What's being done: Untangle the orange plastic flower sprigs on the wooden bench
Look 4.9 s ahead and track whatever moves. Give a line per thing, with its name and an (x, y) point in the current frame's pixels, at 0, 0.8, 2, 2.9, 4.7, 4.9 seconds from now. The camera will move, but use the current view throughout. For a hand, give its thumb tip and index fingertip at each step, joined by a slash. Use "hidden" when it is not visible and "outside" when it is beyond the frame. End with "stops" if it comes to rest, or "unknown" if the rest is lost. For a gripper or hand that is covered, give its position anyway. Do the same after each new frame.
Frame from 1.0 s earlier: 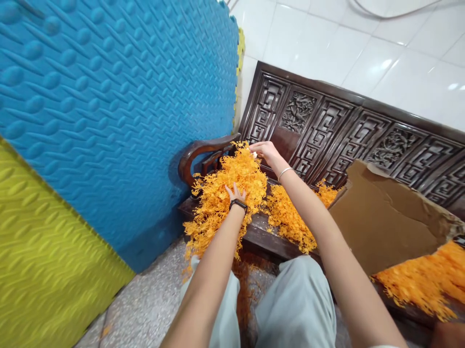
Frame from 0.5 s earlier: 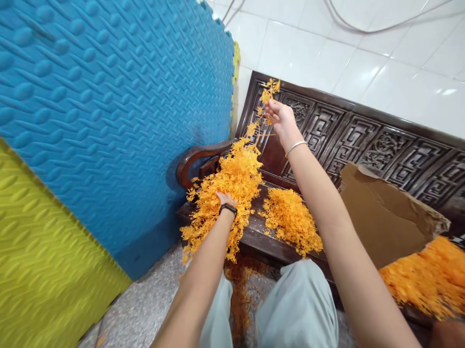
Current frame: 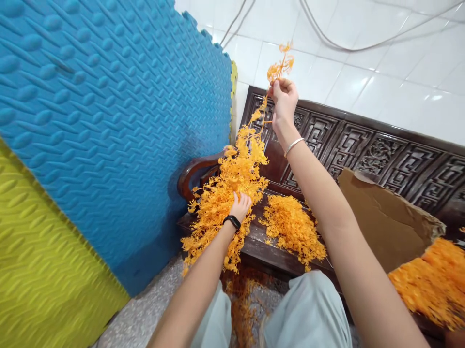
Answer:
orange plastic flower sprig: (264, 104) (233, 139) (237, 137) (248, 120) (187, 153) (209, 123)
left hand: (247, 205)/(249, 196) (262, 197)/(264, 176) (241, 208)/(254, 196) (253, 207)/(254, 199) (243, 202)/(242, 196) (243, 209)/(247, 201)
right hand: (273, 78)/(269, 82) (231, 125)/(235, 130) (246, 117)/(251, 117) (257, 88)/(260, 85) (194, 111)/(190, 107) (212, 67)/(213, 82)

